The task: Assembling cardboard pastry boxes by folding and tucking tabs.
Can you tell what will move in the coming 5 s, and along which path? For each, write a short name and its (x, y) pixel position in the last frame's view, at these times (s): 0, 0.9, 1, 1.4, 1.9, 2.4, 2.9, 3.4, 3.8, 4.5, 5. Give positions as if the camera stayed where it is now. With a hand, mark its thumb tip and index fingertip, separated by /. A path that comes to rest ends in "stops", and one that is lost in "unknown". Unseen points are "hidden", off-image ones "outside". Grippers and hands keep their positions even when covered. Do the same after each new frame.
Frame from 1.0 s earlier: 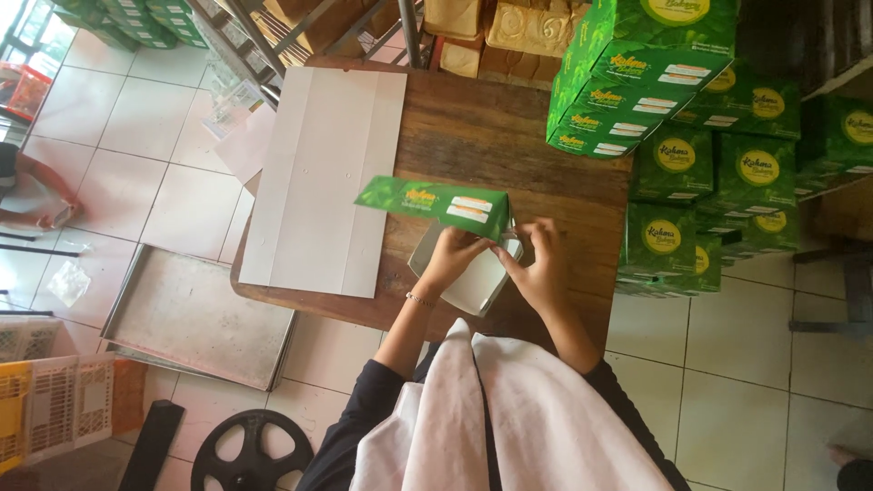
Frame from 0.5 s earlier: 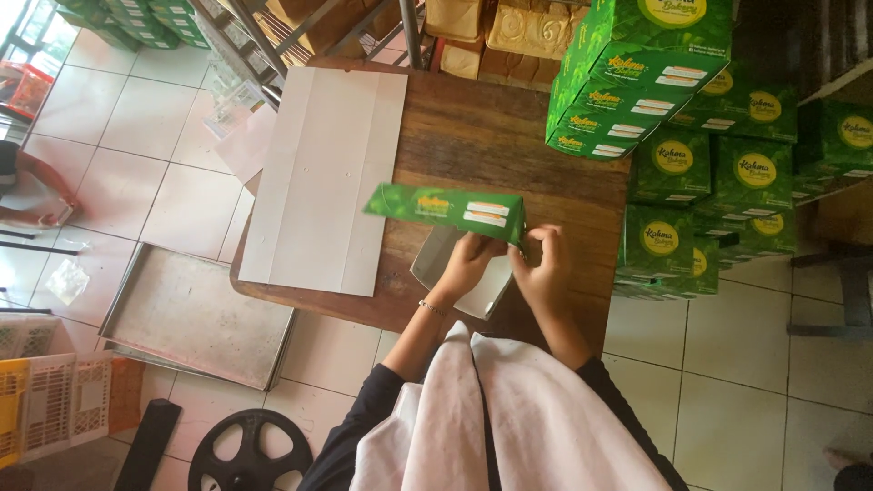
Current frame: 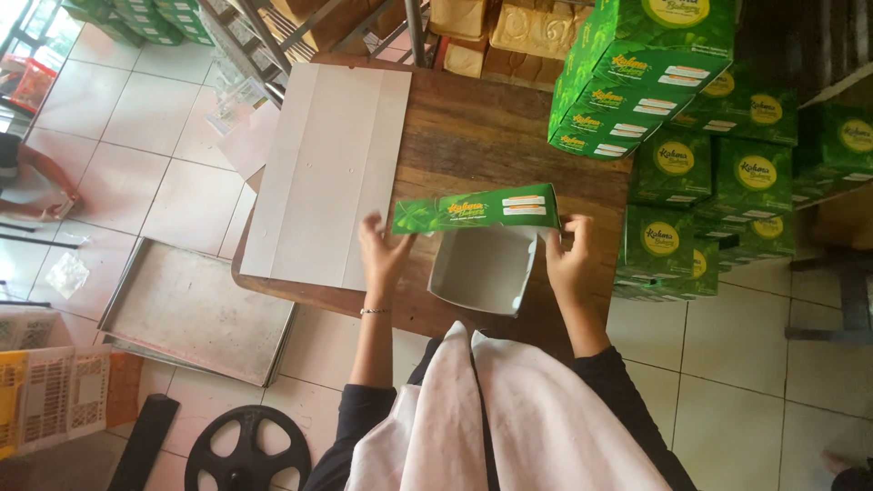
green cardboard pastry box: (480, 248) (470, 255) (465, 257) (499, 249) (506, 239) (505, 235) (505, 234) (517, 237) (523, 238) (528, 244) (524, 246)
left hand: (414, 228)/(391, 213) (432, 228)/(425, 203) (427, 223)/(423, 204) (439, 237)/(446, 208) (446, 227)/(445, 204) (457, 222)/(455, 214) (467, 228)/(464, 219) (478, 219)/(476, 212) (501, 226)/(501, 217) (502, 242)/(501, 223) (491, 239)/(489, 220)
right hand: (552, 226)/(565, 228) (524, 250)/(522, 274) (516, 260)/(517, 298) (498, 231)/(505, 213) (482, 226)/(500, 188) (490, 216)/(503, 188) (506, 209)/(505, 197) (537, 233)/(564, 234) (517, 237)/(528, 230) (519, 237)/(527, 227) (512, 228)/(511, 225)

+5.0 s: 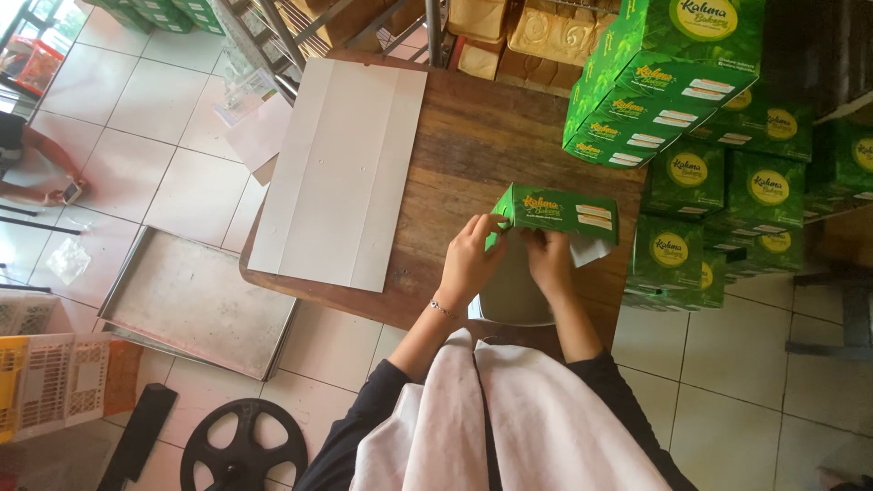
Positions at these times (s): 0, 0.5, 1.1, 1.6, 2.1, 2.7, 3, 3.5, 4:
green cardboard pastry box: (535, 248) (514, 246) (495, 260) (491, 268) (492, 269) (489, 270) (489, 273) stops
left hand: (502, 240)/(502, 220) (467, 227)/(462, 197) (443, 224)/(459, 198) (457, 257)/(445, 228) (473, 275)/(445, 239) (462, 273)/(447, 238) (458, 270)/(446, 241) (460, 271)/(445, 243) (453, 300)/(441, 278)
right hand: (522, 229)/(521, 227) (532, 281)/(535, 280) (546, 259)/(548, 236) (531, 272)/(542, 258) (501, 276)/(541, 260) (502, 276)/(533, 266) (526, 268)/(542, 263) (527, 266)/(537, 263) (529, 310)/(532, 303)

